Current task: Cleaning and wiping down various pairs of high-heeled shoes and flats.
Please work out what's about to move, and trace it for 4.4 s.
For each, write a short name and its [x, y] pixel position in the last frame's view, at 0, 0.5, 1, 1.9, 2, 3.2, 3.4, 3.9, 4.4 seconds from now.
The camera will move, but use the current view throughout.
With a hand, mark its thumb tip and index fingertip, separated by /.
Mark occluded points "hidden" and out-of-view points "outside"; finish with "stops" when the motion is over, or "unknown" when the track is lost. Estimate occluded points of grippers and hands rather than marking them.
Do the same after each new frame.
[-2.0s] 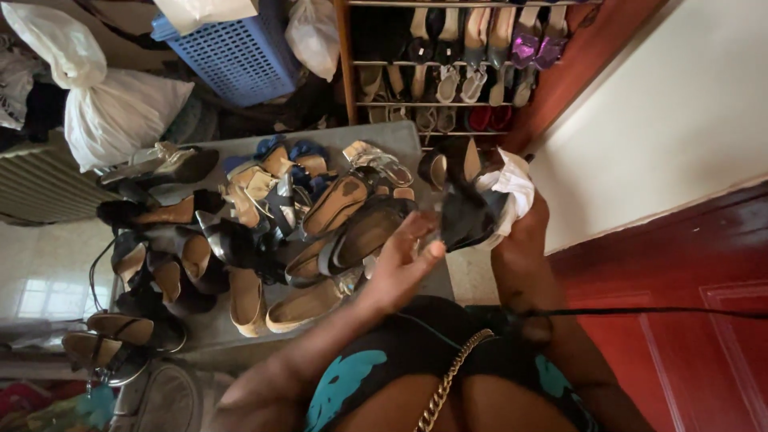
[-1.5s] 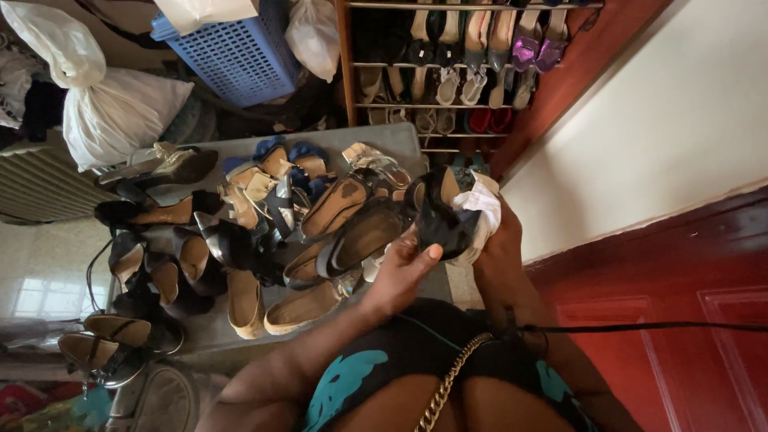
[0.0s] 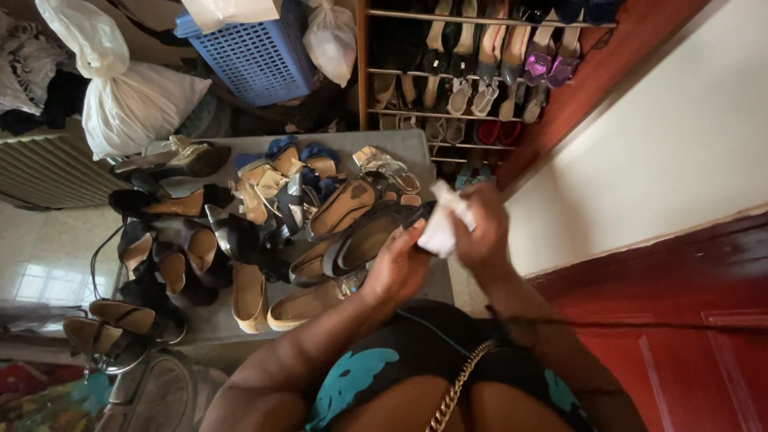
black patent high-heeled shoe: [421, 221] [430, 220] [427, 215] [430, 217] [426, 218] [431, 241] [432, 245] [429, 238] [435, 242]
white wiping cloth: [444, 223] [464, 206] [503, 208] [443, 241] [424, 275] [455, 222] [444, 229] [429, 219] [439, 214]
left hand: [415, 225]/[437, 216] [415, 224]/[430, 212] [446, 258]/[450, 242] [447, 285]/[451, 265] [445, 284]/[452, 259] [441, 264]/[446, 254] [444, 266]/[449, 251] [448, 281]/[450, 253] [455, 299]/[453, 282]
right hand: [449, 205]/[458, 202] [466, 198]/[473, 201] [514, 193]/[515, 174] [441, 236]/[448, 224] [429, 260]/[438, 248] [478, 224]/[460, 207] [467, 231]/[450, 220] [446, 229]/[450, 233] [447, 215]/[452, 220]

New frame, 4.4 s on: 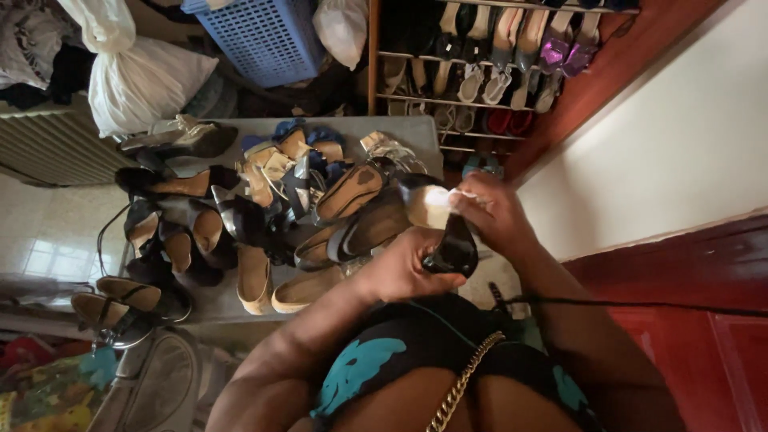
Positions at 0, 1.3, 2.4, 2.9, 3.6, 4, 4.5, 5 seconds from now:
black patent high-heeled shoe: [442, 226] [438, 210] [442, 208] [439, 203] [438, 208] [438, 208] [435, 202] [453, 215]
white wiping cloth: [446, 198] [466, 229] [458, 223] [464, 215] [458, 228] [452, 229] [454, 212] [465, 178]
left hand: [461, 283]/[460, 266] [462, 282]/[452, 267] [466, 280]/[465, 261] [465, 284]/[464, 263] [461, 275]/[460, 258] [464, 272]/[472, 252] [462, 272]/[468, 250] [465, 278]/[464, 263]
right hand: [455, 199]/[460, 205] [461, 223]/[464, 221] [458, 217]/[461, 208] [465, 216]/[473, 217] [463, 221]/[464, 218] [456, 229]/[458, 219] [454, 213]/[460, 210] [460, 185]/[465, 184]

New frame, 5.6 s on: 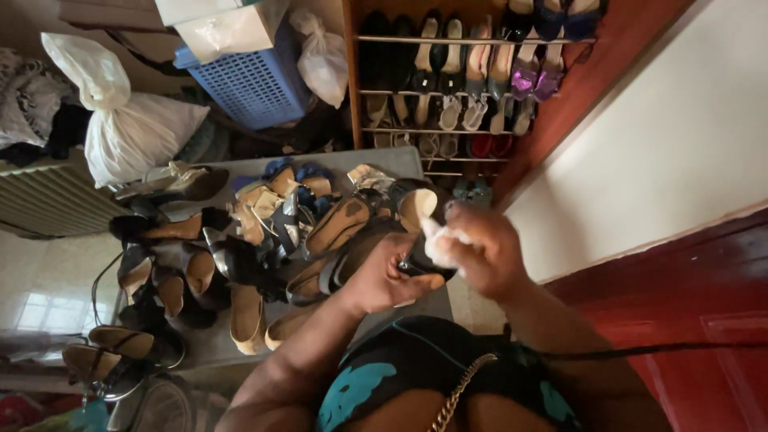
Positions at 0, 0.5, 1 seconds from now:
white wiping cloth: [440, 242] [434, 199] [437, 221]
left hand: [442, 283]/[441, 268] [454, 293]/[449, 278] [456, 306]/[442, 292]
right hand: [449, 229]/[451, 223] [447, 194]/[451, 200] [449, 227]/[450, 227]

